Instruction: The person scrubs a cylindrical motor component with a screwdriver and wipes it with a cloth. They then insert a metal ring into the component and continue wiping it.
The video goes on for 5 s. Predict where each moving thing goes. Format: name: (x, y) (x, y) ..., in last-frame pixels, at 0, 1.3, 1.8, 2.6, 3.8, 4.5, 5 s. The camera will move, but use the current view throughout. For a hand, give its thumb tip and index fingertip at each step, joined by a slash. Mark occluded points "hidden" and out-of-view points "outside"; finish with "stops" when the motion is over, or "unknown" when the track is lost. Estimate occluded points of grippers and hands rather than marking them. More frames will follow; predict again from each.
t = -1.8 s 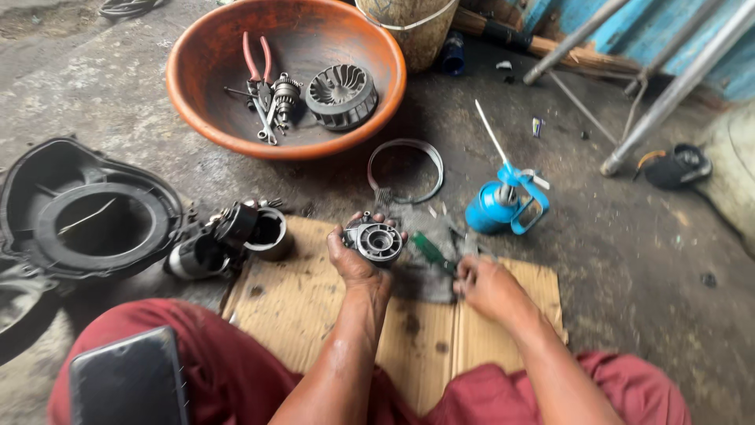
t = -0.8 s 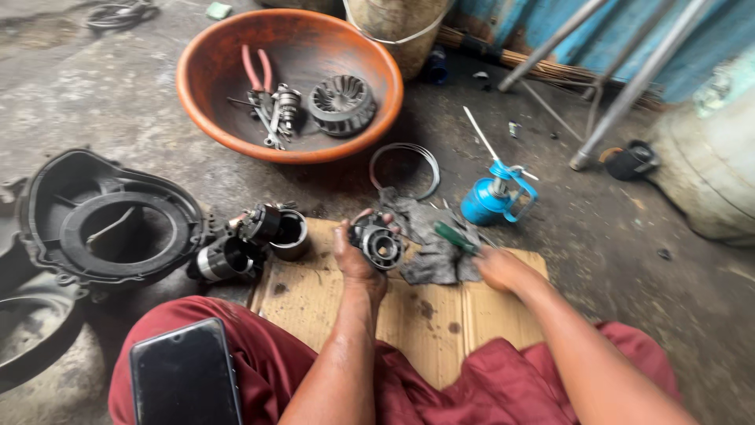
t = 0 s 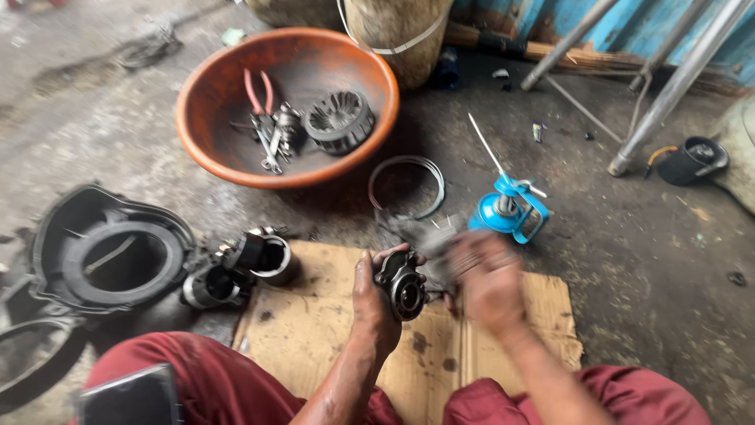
round metal motor end housing: (402, 287) (431, 336) (417, 304) (415, 299) (429, 283) (413, 297) (400, 283)
grey knitted cloth: (434, 250) (416, 270) (444, 253) (406, 240) (425, 241) (434, 264) (430, 267)
left hand: (362, 250)/(404, 244) (408, 262)/(451, 288) (381, 244)/(440, 276) (403, 230)/(439, 269) (397, 229)/(437, 254) (402, 246)/(420, 262) (374, 244)/(397, 240)
right hand: (452, 255)/(444, 250) (424, 298)/(440, 290) (482, 235)/(494, 230) (430, 275)/(432, 266) (464, 253)/(461, 246) (427, 263)/(447, 268) (438, 264)/(438, 263)

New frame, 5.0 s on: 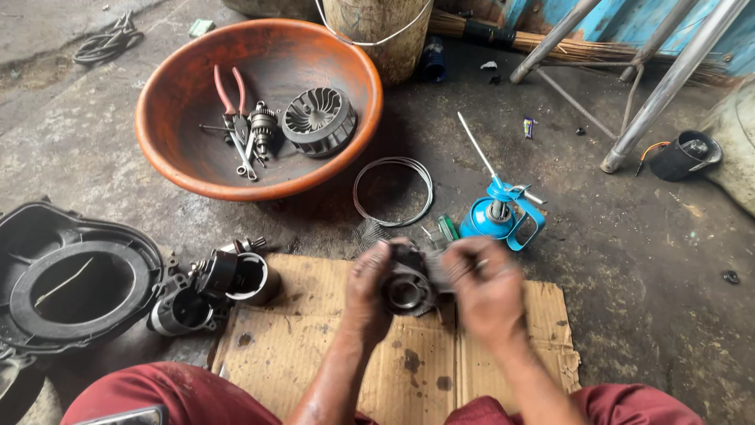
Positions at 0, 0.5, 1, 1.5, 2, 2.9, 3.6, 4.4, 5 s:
round metal motor end housing: (407, 283) (391, 271) (383, 261) (399, 264) (408, 267) (420, 268) (402, 262) (396, 264) (428, 268)
grey knitted cloth: (439, 267) (416, 296) (434, 286) (428, 296) (427, 276) (395, 261) (421, 298) (432, 290) (444, 314)
left hand: (380, 243)/(404, 239) (355, 236)/(384, 238) (337, 231)/(373, 220) (364, 245)/(391, 236) (375, 246)/(405, 243) (399, 241)/(435, 250) (363, 235)/(400, 228) (351, 233)/(394, 218) (408, 258)/(440, 241)
right hand: (447, 263)/(447, 262) (421, 286)/(425, 280) (452, 258)/(454, 269) (403, 296)/(402, 282) (415, 290)/(419, 290) (429, 304)/(428, 301) (410, 299)/(406, 286) (446, 273)/(445, 263) (447, 294)/(424, 286)

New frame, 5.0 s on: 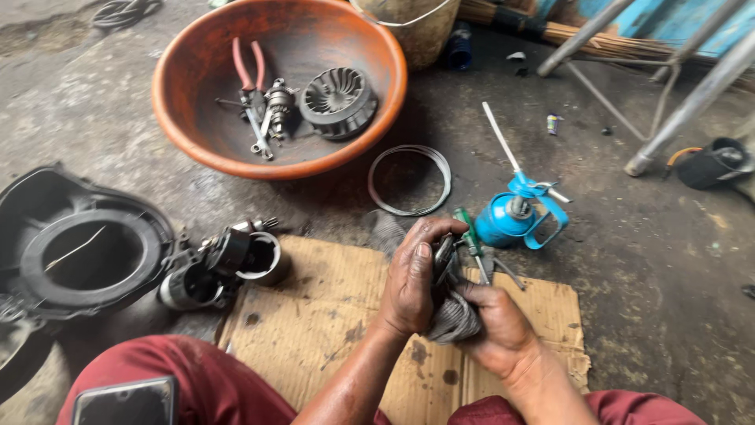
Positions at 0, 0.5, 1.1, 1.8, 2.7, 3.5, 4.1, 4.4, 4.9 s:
round metal motor end housing: (442, 260) (412, 254) (420, 261) (407, 257) (429, 248) (403, 249) (411, 247) (420, 247) (401, 248)
grey knitted cloth: (452, 307) (434, 313) (429, 297) (428, 301) (437, 326) (427, 268) (426, 277) (427, 285) (451, 284)
left hand: (423, 248)/(456, 233) (374, 221)/(410, 212) (398, 224)/(429, 233) (384, 224)/(406, 212) (427, 254)/(444, 224) (377, 220)/(400, 210) (377, 220)/(417, 202) (412, 241)/(429, 220) (365, 224)/(406, 202)
right hand: (456, 287)/(433, 278) (438, 281)/(432, 265) (452, 303)/(431, 287) (428, 325)/(415, 266) (464, 336)/(418, 276) (426, 301)/(422, 243) (423, 315)/(436, 264) (434, 309)/(441, 262) (476, 266)/(463, 243)

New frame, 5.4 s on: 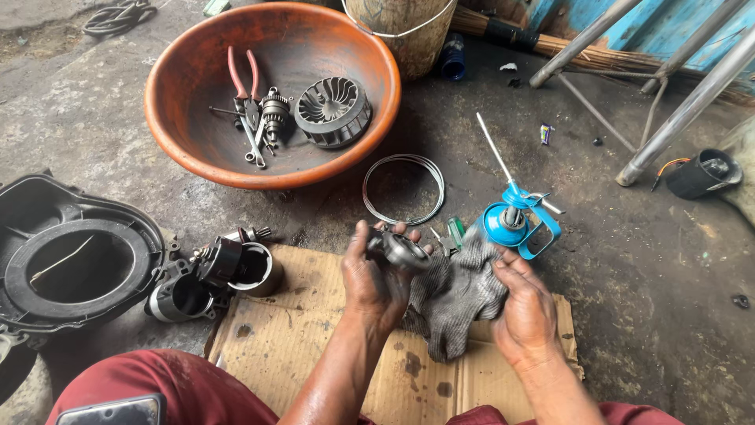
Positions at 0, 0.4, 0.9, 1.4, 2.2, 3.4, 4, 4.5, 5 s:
round metal motor end housing: (399, 250) (433, 255) (411, 263) (394, 249) (405, 257) (399, 251) (390, 248) (413, 261) (399, 266)
grey knitted cloth: (454, 293) (448, 299) (453, 293) (426, 278) (433, 298) (440, 305) (423, 310) (446, 295) (432, 293)
left hand: (359, 226)/(387, 226) (395, 224)/(419, 233) (351, 225)/(419, 224) (350, 226)/(399, 212) (346, 228)/(412, 208) (335, 229)/(401, 206) (329, 224)/(391, 203) (366, 224)/(410, 216) (366, 228)/(400, 232)
right hand: (493, 265)/(482, 243) (481, 260)/(478, 241) (481, 258)/(477, 248) (412, 326)/(426, 259) (445, 283)/(443, 273) (462, 282)/(447, 263) (436, 304)/(416, 292) (439, 291)/(437, 265) (444, 296)/(439, 289)

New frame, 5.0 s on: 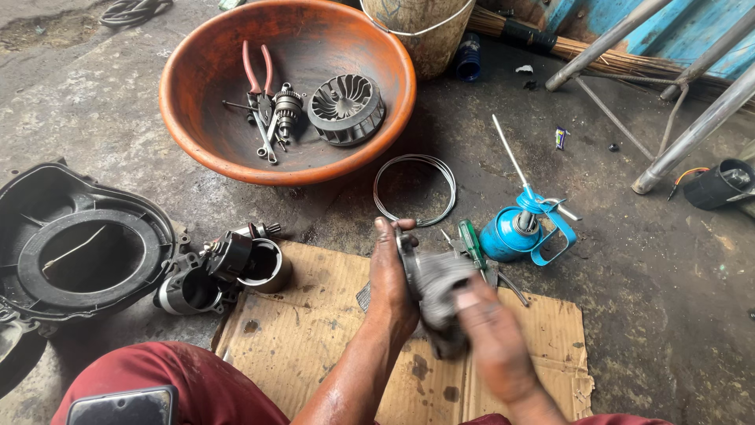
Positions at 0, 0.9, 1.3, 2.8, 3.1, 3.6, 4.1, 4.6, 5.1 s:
round metal motor end housing: (408, 267) (423, 272) (437, 284) hidden (388, 259) (379, 260) (414, 282) (407, 283) (413, 284)
grey knitted cloth: (442, 295) (443, 303) (445, 313) (435, 313) (426, 309) (412, 343) (405, 353) stops
green-handled screwdriver: (475, 251) (475, 251) (475, 251) (475, 251) (475, 251) (475, 251) (462, 264) (465, 254) (465, 254)
small flat grey strip: (492, 275) (492, 275) (492, 275) (492, 275) (492, 275) (492, 275) (479, 289) (501, 292) (435, 289)
left hand: (376, 227)/(411, 232) (390, 224)/(415, 237) (428, 240)/(441, 256) (419, 237)/(432, 255) (360, 217)/(387, 233) (340, 223)/(365, 231) (392, 236)/(410, 252) (384, 239)/(403, 256) (391, 239)/(409, 261)
right hand: (454, 299)/(450, 291) (463, 279)/(470, 279) (453, 284)/(452, 268) (443, 287)/(444, 282) (408, 328)/(411, 324) (417, 325)/(416, 298) (472, 292)/(487, 297) (490, 292)/(498, 289) (458, 297)/(430, 276)

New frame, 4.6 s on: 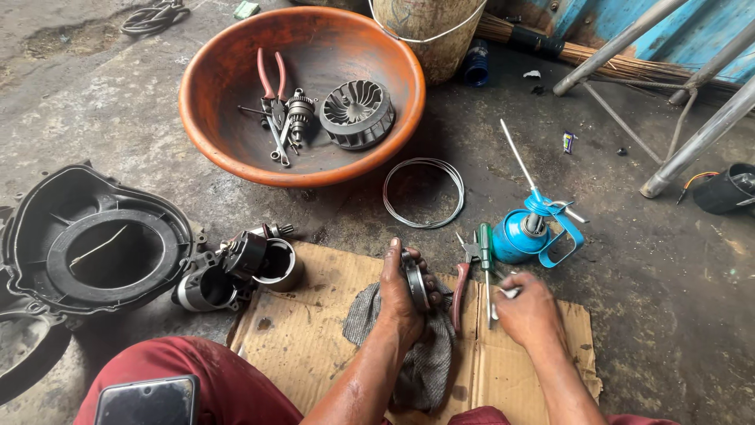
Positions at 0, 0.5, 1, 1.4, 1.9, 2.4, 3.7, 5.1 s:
round metal motor end housing: (415, 283) (422, 285) (440, 300) stops
small flat grey strip: (508, 292) (448, 286) (459, 282) (451, 283) (455, 284) stops
left hand: (393, 239)/(412, 257) (400, 240)/(417, 262) (442, 251)/(451, 266) (441, 256)/(453, 265) (446, 259)/(457, 266) (443, 260)/(455, 264) (436, 258)/(447, 262) (436, 257)/(449, 258)
right hand: (497, 294)/(506, 290) (466, 297)/(439, 276) (469, 278)/(463, 268) (460, 282)/(459, 271) (461, 283)/(461, 274) (462, 286)/(461, 277) (459, 290)/(460, 283) (460, 291)/(462, 291)

